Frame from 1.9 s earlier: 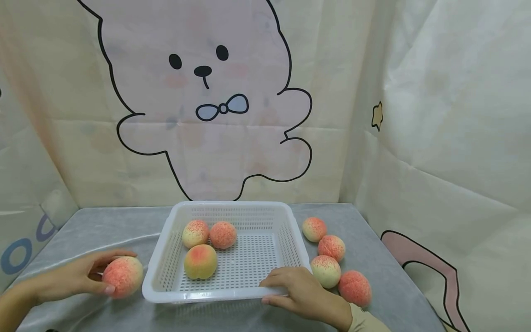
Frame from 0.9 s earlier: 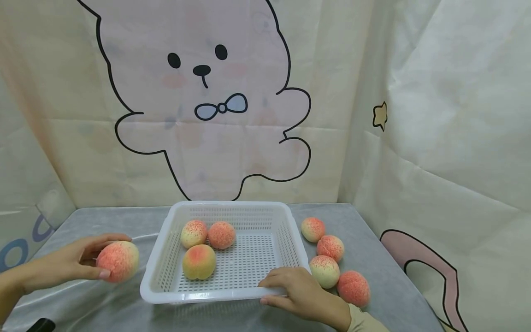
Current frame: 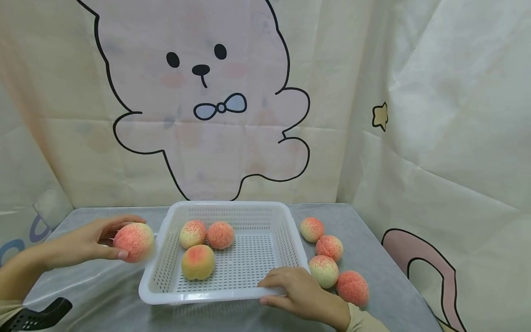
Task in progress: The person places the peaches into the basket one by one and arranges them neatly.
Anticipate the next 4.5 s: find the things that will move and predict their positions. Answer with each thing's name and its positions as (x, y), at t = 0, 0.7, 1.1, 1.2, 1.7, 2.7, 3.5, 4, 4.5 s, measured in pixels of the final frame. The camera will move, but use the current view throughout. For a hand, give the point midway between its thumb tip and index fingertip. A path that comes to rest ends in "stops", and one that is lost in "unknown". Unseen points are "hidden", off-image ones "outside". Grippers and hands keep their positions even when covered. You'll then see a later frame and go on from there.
pink and cream peach: (134, 243) (152, 235) (162, 233) (165, 233) (177, 232) (208, 241) (222, 247) (228, 254) (225, 256)
left hand: (137, 238) (158, 233) (167, 229) (170, 228) (182, 231) (215, 242) (231, 249) (234, 256) (231, 258)

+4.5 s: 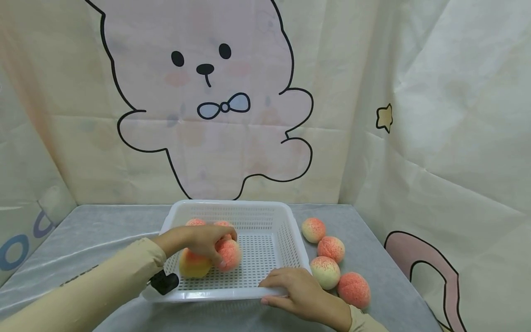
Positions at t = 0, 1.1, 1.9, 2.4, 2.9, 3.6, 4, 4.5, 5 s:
left hand: (233, 257) (225, 249) (213, 232) (200, 230) (182, 224) (166, 225) (169, 234) (186, 256) (196, 291)

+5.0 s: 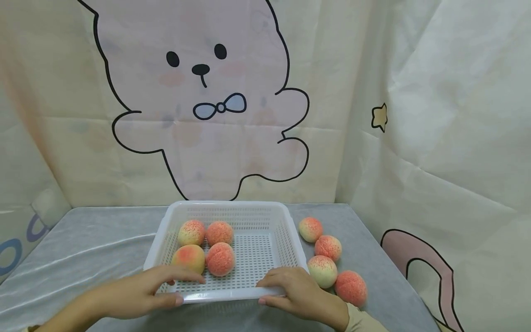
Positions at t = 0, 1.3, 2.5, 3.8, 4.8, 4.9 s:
red speckled cream peach: (328, 249) (328, 249) (328, 249) (337, 243) (324, 223) (321, 223)
right hand: (260, 299) (307, 243) (340, 236) (345, 240) (335, 221) (331, 219)

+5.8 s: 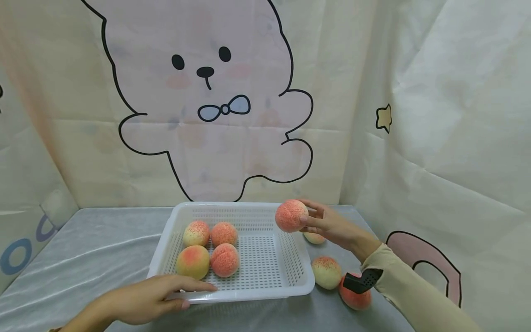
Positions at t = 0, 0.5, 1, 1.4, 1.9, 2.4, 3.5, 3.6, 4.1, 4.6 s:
red speckled cream peach: (291, 216) (273, 207) (255, 210) (249, 219) (250, 227) (251, 234) (260, 234) stops
right hand: (299, 212) (280, 201) (261, 205) (252, 214) (252, 223) (254, 231) (267, 220) (270, 218) (289, 208) (309, 212)

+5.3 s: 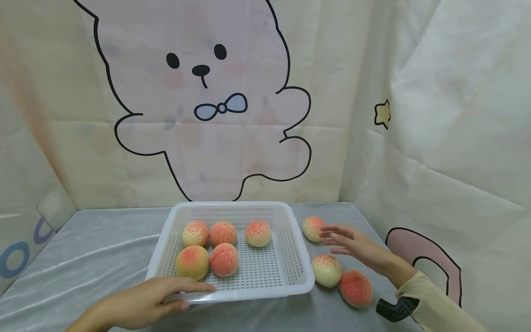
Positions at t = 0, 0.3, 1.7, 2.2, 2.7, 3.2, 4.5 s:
deep pink peach: (355, 289) (355, 289) (355, 289) (359, 289) (361, 286) (365, 274) (329, 241)
right hand: (331, 233) (340, 238) (361, 279) (363, 280) (367, 276) (369, 266) (334, 235)

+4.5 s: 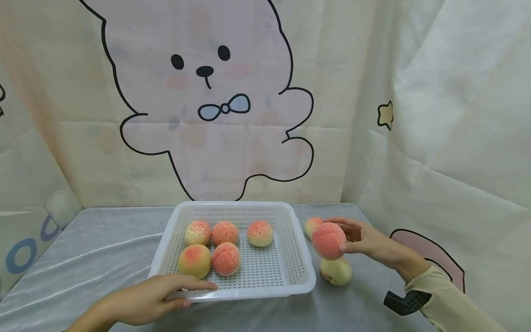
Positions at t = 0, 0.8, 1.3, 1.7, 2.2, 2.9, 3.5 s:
deep pink peach: (329, 241) (303, 236) (285, 238) (272, 241) (263, 247) (259, 254) (255, 259)
right hand: (336, 235) (308, 233) (288, 235) (275, 239) (265, 245) (260, 253) (257, 258)

